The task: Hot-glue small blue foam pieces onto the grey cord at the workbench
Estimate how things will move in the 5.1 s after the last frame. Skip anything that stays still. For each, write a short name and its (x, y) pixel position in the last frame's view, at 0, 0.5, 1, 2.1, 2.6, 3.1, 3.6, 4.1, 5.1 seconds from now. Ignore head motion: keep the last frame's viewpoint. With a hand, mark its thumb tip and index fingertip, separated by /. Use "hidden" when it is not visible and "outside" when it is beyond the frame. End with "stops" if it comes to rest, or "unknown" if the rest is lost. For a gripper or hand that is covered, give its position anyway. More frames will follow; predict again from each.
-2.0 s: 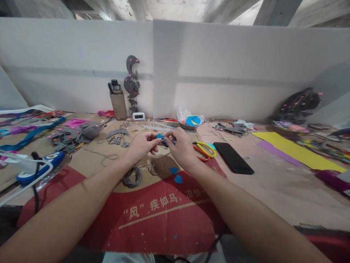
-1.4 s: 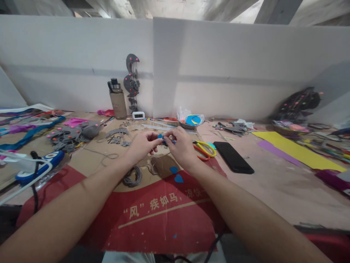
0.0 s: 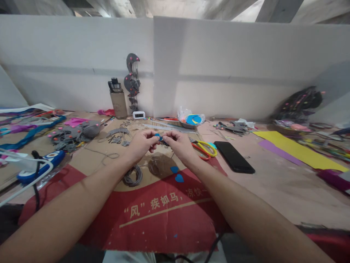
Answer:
small blue foam piece: (158, 136) (162, 137) (159, 137) (161, 140) (163, 141) (163, 141) (159, 137) (135, 115) (149, 123)
left hand: (161, 138)/(159, 140) (164, 137)/(163, 143) (163, 140)/(161, 142) (161, 139)/(160, 142) (164, 141)/(164, 140) (164, 139)/(163, 142) (161, 134)/(159, 137) (134, 112)/(134, 114) (150, 120)/(150, 121)
right hand: (163, 137)/(162, 139) (166, 135)/(166, 139) (163, 137)/(164, 141) (165, 137)/(163, 135) (165, 137)/(165, 138) (165, 137)/(164, 139) (163, 137)/(163, 141) (158, 142)/(155, 147) (152, 144)/(149, 133)

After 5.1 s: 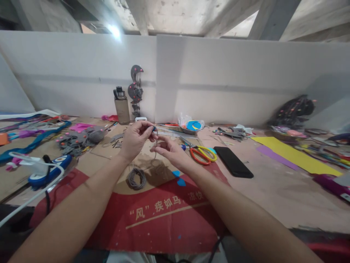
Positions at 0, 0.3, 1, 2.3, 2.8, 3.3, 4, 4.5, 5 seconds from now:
small blue foam piece: (154, 129) (146, 124) (146, 124) (153, 131) (156, 134) stops
blue hot glue gun: hidden (178, 151) (177, 150) (183, 134) (181, 136) stops
left hand: (155, 127)/(154, 127) (146, 122)/(144, 122) (147, 122)/(144, 121) (154, 131)/(152, 130) (156, 133)/(154, 134) stops
right hand: (156, 149)/(153, 138) (145, 164)/(142, 167) (180, 157)/(185, 154) (181, 143)/(181, 136) (178, 145)/(177, 138) unknown

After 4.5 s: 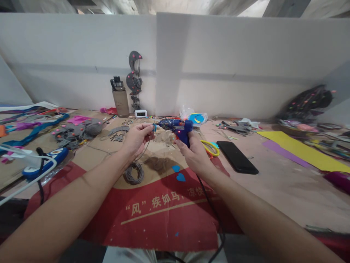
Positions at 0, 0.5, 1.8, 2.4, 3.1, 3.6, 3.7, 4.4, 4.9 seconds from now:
small blue foam piece: (155, 127) (154, 127) (155, 127) (153, 126) (155, 127) (158, 129) (160, 129) (161, 131) (160, 129)
blue hot glue gun: (180, 129) (180, 129) (180, 129) (180, 129) (184, 130) (176, 141) (175, 143) hidden hidden
left hand: (156, 126)/(152, 127) (154, 125)/(151, 127) (155, 126)/(152, 128) (155, 125)/(152, 127) (155, 126)/(152, 127) (159, 128)/(156, 129) (160, 129)/(158, 131) (159, 133)/(159, 132) (159, 127)/(159, 128)
right hand: (177, 139)/(176, 130) (176, 139)/(176, 129) (178, 139)/(177, 128) (178, 139)/(176, 128) (181, 136)/(182, 133) unknown

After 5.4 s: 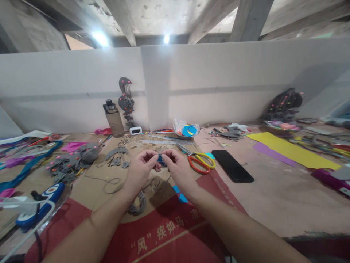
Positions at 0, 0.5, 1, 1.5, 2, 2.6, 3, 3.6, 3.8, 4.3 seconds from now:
small blue foam piece: (160, 158) (162, 159) (161, 161) (163, 162) (161, 163) (158, 160) (149, 153) (121, 139) (120, 137) (119, 136)
left hand: (159, 155)/(158, 156) (162, 157)/(161, 158) (159, 159)/(159, 160) (163, 158)/(164, 161) (162, 161)/(161, 162) (156, 158)/(156, 161) (148, 150)/(146, 152) (119, 139)/(115, 140) (118, 137)/(114, 140) (115, 137)/(113, 138)
right hand: (163, 154)/(161, 156) (163, 155)/(163, 159) (163, 158)/(162, 161) (166, 157)/(166, 161) (164, 160)/(164, 163) (162, 161)/(160, 157) (162, 161)/(160, 159) (139, 199)/(137, 200) (140, 216)/(145, 207) (175, 171)/(182, 164)

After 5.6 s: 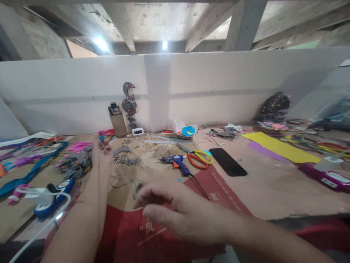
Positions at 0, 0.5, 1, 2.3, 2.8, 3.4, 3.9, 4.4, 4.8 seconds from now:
small blue foam piece: hidden (104, 135) (87, 131) (105, 133) (119, 136) (145, 142) (149, 144) stops
coiled grey cord: (139, 191) (144, 195) stops
blue hot glue gun: (177, 162) (177, 162) (176, 159) (178, 162) (176, 160) (171, 140) (171, 147) stops
right hand: (143, 211)/(131, 212) (159, 193)/(157, 198) (179, 156)/(181, 154) (147, 246)/(135, 218) (178, 165)/(180, 158) (170, 153)/(168, 145) (168, 155)/(167, 152) (168, 157)/(166, 152) (167, 158)/(166, 154)

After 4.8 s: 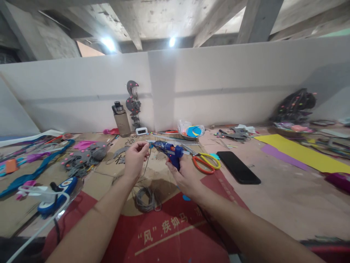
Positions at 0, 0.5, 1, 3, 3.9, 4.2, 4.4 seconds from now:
blue hot glue gun: (172, 151) (173, 152) (174, 152) (178, 147) (185, 159) stops
right hand: (169, 162)/(168, 156) (169, 162)/(168, 157) (169, 162)/(168, 156) (175, 157)/(173, 152) (155, 150)/(161, 146) (155, 150)/(158, 149) (156, 150)/(159, 149)

